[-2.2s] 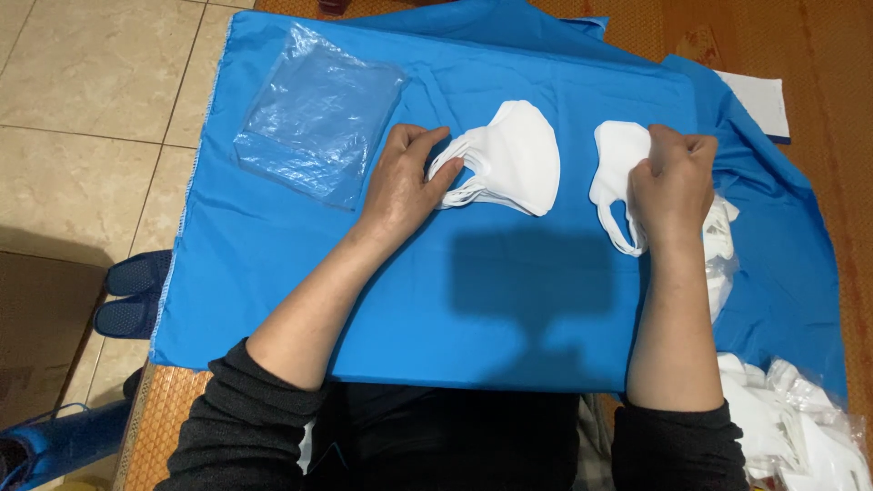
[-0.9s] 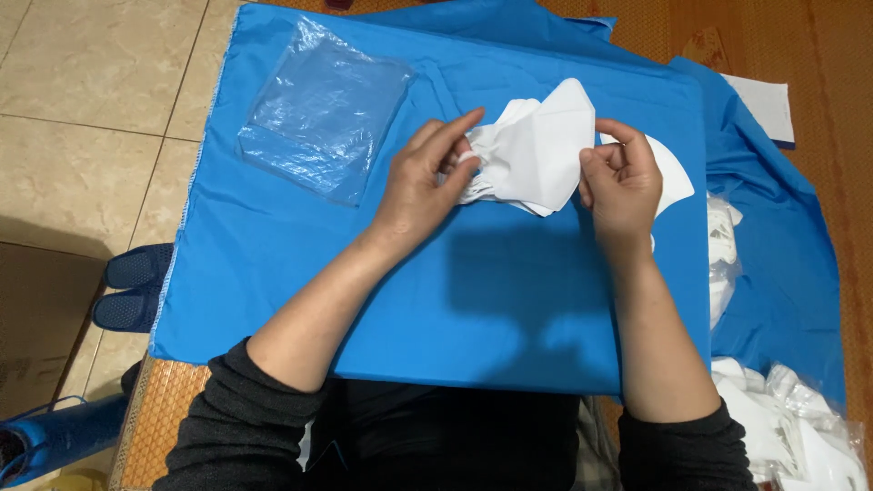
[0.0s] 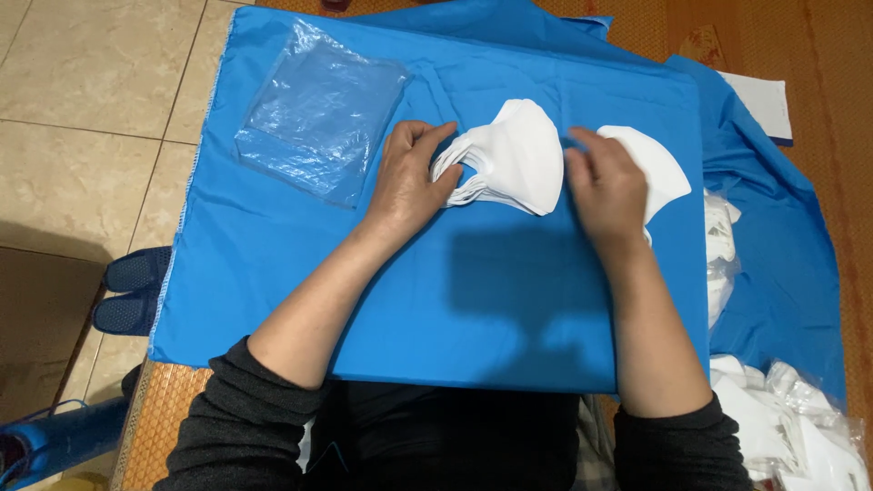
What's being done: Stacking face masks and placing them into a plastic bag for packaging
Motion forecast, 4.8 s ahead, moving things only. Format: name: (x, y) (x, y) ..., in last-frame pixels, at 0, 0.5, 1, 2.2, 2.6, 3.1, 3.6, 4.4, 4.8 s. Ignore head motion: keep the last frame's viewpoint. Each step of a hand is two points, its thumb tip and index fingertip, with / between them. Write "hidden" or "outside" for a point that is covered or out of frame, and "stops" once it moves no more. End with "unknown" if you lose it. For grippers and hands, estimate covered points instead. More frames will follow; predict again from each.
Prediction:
white face mask: (648, 172) (648, 172) (630, 172) (564, 177) (537, 150) (517, 155) stops
white face mask: hidden hidden hidden hidden (644, 174) (644, 174) (644, 174) (644, 174) (624, 178)
left hand: (455, 170)/(452, 127) (462, 160)/(451, 120) (462, 160)/(451, 120) (524, 256)/(527, 147) (465, 154)/(466, 104) (450, 153)/(456, 121) (459, 160)/(451, 123) (457, 154)/(449, 116) (455, 153)/(448, 115)
right hand: (573, 149)/(572, 130) (649, 163)/(664, 116) (644, 164)/(655, 129) (601, 164)/(615, 156) (589, 142)/(603, 115) (557, 144)/(551, 140) (584, 135)/(589, 127) (650, 167)/(653, 125) (647, 166)/(646, 136)

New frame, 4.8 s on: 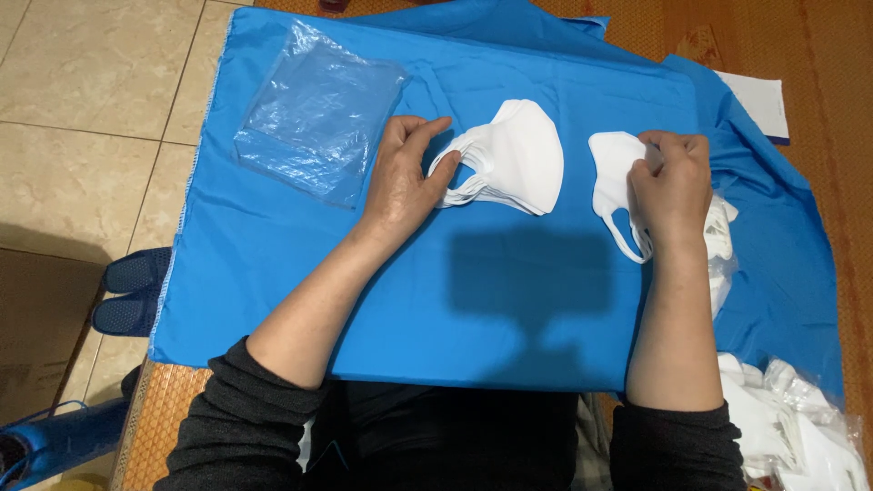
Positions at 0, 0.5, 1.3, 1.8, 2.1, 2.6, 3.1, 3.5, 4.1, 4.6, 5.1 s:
white face mask: (622, 179) (640, 206) (530, 150) (516, 154) (517, 157) (517, 157) (517, 157) (517, 157) (517, 157) hidden hidden
white face mask: hidden (630, 188) (630, 188) (630, 188) (630, 188) (630, 188) (611, 189) (612, 190) (572, 202) (532, 150) (518, 152)
left hand: (454, 154)/(446, 116) (477, 162)/(471, 122) (461, 155)/(464, 108) (452, 164)/(453, 125) (459, 161)/(450, 123) (465, 154)/(451, 120) (463, 155)/(452, 120) (463, 153)/(452, 118) (489, 190)/(491, 124) (467, 158)/(469, 106) (454, 160)/(462, 118)
right hand: (645, 166)/(644, 137) (671, 171)/(652, 159) (582, 147)/(594, 116) (560, 150)/(556, 134) (610, 147)/(610, 116) (638, 175)/(638, 126) (637, 169)/(625, 149) (633, 168)/(628, 153) (615, 173)/(629, 161) (574, 152)/(587, 117) (563, 146)/(558, 131)

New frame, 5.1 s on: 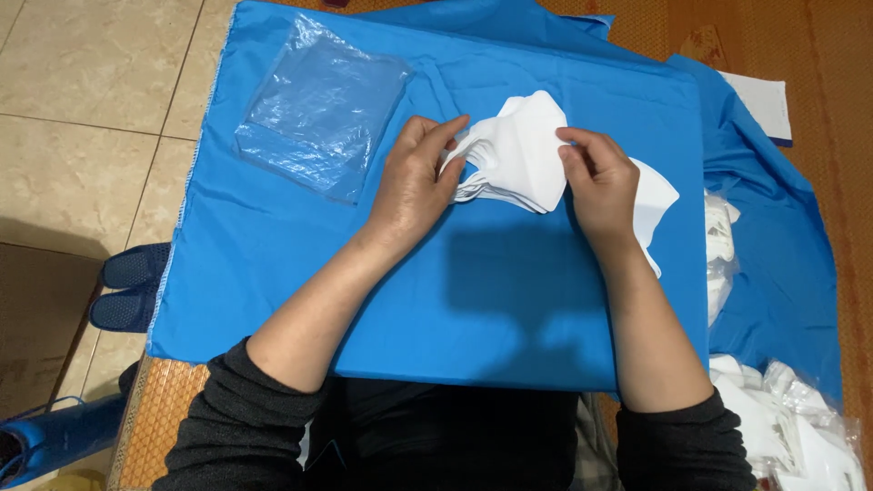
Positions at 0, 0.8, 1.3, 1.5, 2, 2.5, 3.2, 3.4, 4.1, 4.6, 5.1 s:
white face mask: (648, 202) (611, 201) (606, 241) (566, 261) (546, 157) (527, 152) (517, 157) (518, 157) hidden hidden hidden
left hand: (457, 159)/(465, 117) (466, 154)/(462, 118) (479, 155)/(476, 116) (497, 181)/(496, 129) (489, 170)/(494, 117) (461, 150)/(468, 112) (470, 149)/(460, 112) (478, 145)/(455, 105) (523, 152)/(487, 138) (504, 191)/(508, 120) (506, 190)/(503, 119)
right hand: (567, 146)/(561, 131) (635, 183)/(631, 139) (603, 204)/(590, 200) (593, 216)/(587, 211) (584, 160)/(598, 125) (573, 149)/(579, 120) (564, 147)/(575, 119) (551, 153)/(583, 114) (534, 170)/(561, 121) (510, 193)/(527, 142) (512, 189)/(537, 127)

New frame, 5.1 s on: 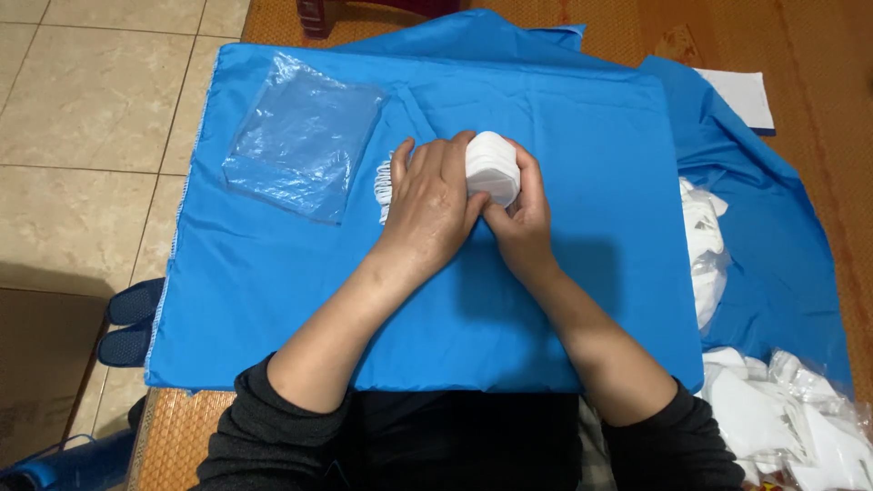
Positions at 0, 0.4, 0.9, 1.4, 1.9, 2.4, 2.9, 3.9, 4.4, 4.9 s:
stack of white face masks: (471, 173) (466, 180) (465, 182) (465, 184) (462, 182) (464, 194) (479, 188) (459, 230) (454, 236) (456, 228)
clear plastic bag: (304, 138) (304, 138) (304, 138) (304, 138) (304, 138) (304, 138) (304, 138) (308, 131) (427, 131) (449, 130)
left hand: (481, 200)/(469, 133) (489, 207)/(470, 142) (485, 206)/(471, 152) (486, 208)/(473, 155) (486, 204)/(468, 155) (484, 205)/(457, 151) (445, 231)/(436, 155) (266, 169)/(268, 131) (406, 164)/(409, 157) (420, 176)/(420, 162)
right hand: (487, 199)/(504, 138) (487, 206)/(513, 139) (483, 214)/(525, 132) (490, 216)/(532, 131) (482, 221)/(503, 145) (521, 191)/(524, 133) (506, 189)/(507, 158) (481, 217)/(476, 196) (481, 224)/(474, 198) (475, 217)/(473, 192)

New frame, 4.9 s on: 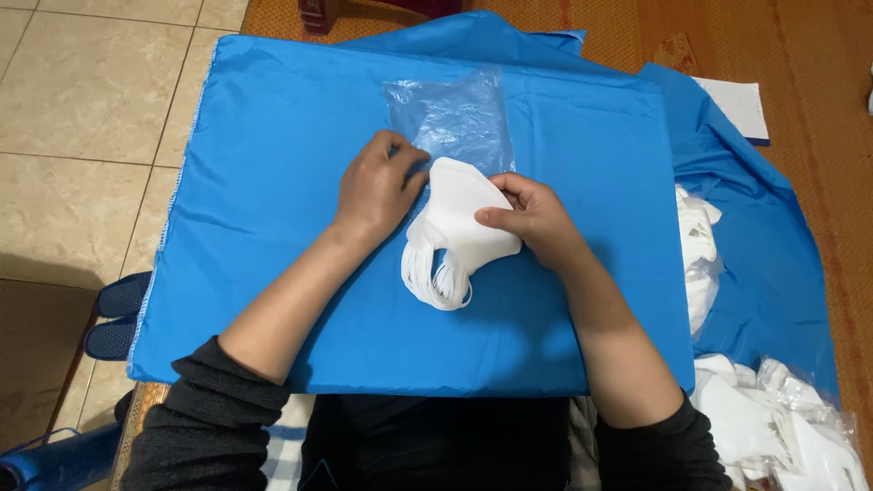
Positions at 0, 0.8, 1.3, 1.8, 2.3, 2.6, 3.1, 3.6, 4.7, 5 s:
stack of white face masks: (460, 226) (457, 222) (457, 219) (453, 215) (447, 203) (445, 193) (464, 164) (462, 120) (447, 109) (448, 111)
left hand: (423, 173)/(423, 160) (424, 164)/(422, 160) (445, 173)/(429, 169) (450, 195)/(432, 168) (440, 175)/(424, 164) (436, 169)/(417, 164) (415, 176)/(424, 158) (430, 188)/(440, 166) (441, 171)/(441, 164) (437, 166)/(412, 113)
right hand: (477, 215)/(476, 191) (472, 205)/(464, 177) (473, 204)/(467, 177) (470, 204)/(465, 174) (476, 212)/(450, 173) (481, 181)/(445, 158) (497, 173)/(447, 143) (479, 151)/(446, 92) (460, 177)/(454, 125) (457, 182)/(458, 129)

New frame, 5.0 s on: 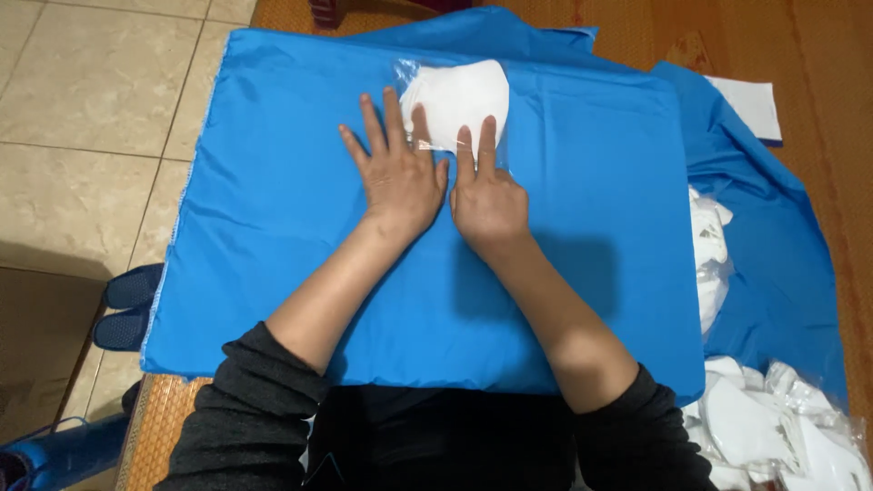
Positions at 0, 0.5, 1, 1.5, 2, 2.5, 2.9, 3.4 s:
left hand: (443, 163)/(419, 109) (436, 201)/(420, 169) (412, 155)/(405, 108) (414, 166)/(424, 138) (428, 174)/(423, 157) (422, 172)/(416, 164) (414, 145)/(403, 141) (435, 148)/(433, 135)
right hand: (463, 179)/(465, 126) (469, 182)/(482, 133) (467, 166)/(455, 134) (482, 191)/(463, 141) (485, 199)/(482, 176) (504, 145)/(502, 143) (495, 141)/(495, 145) (505, 141)/(505, 131)

